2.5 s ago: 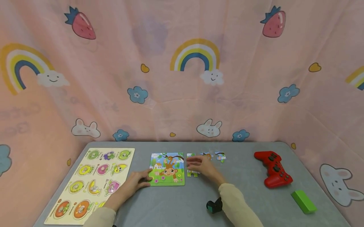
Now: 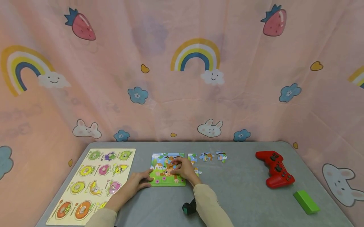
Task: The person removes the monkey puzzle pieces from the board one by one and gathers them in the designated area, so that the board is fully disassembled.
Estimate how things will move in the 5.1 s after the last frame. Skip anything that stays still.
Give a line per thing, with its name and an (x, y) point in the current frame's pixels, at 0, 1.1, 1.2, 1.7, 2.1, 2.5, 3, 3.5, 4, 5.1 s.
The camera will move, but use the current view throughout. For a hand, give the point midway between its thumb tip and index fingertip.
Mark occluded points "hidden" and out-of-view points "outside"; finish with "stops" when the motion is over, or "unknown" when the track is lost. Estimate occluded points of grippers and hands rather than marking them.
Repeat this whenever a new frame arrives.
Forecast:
puzzle piece with monkey face: (168, 170) (168, 170) (168, 170) (168, 169) (169, 168) (171, 170) (181, 171) (191, 171) (202, 171) (210, 171)
right hand: (176, 167) (176, 167) (175, 168) (175, 167) (179, 164) (183, 166) (191, 166) (200, 167) (211, 167) (217, 169)

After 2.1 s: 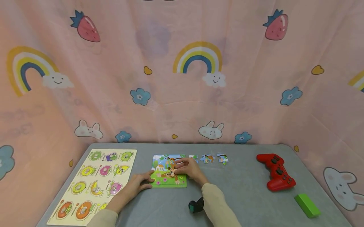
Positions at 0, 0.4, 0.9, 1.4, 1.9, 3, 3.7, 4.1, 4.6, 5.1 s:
puzzle piece with monkey face: (170, 170) (172, 171) (182, 172) (192, 173) (203, 173) (211, 173) stops
right hand: (180, 166) (184, 167) (192, 167) (201, 168) (212, 169) (218, 171) (219, 171) (220, 168) (199, 162) (186, 167)

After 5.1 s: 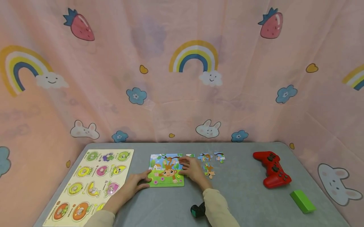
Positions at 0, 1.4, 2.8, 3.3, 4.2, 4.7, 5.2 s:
puzzle piece with monkey ear and tree: (178, 170) (177, 168) (191, 169) (199, 170) (217, 170) (223, 169) (223, 168)
right hand: (184, 165) (181, 166) (197, 167) (204, 168) (222, 168) (228, 167) (230, 166)

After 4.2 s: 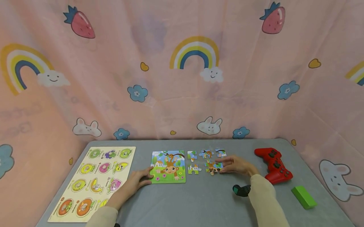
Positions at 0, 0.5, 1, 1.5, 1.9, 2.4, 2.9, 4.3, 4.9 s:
right hand: (223, 164) (230, 164) (232, 162) (231, 164) (232, 166) (232, 165) (231, 158) (173, 170) (167, 174)

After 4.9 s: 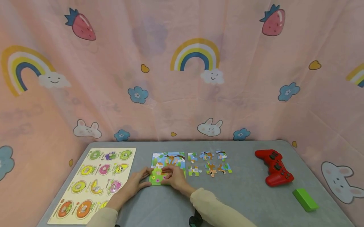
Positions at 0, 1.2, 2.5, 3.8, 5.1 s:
green corner puzzle piece with flowers: (157, 179) (156, 178) (156, 175) (158, 177) (179, 177)
right hand: (167, 175) (165, 175) (165, 175) (171, 174) (189, 174)

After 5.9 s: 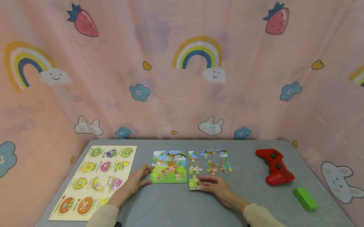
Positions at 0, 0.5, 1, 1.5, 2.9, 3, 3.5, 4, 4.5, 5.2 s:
right hand: (204, 181) (204, 182) (204, 183) (204, 176) (178, 165) (177, 166) (175, 173) stops

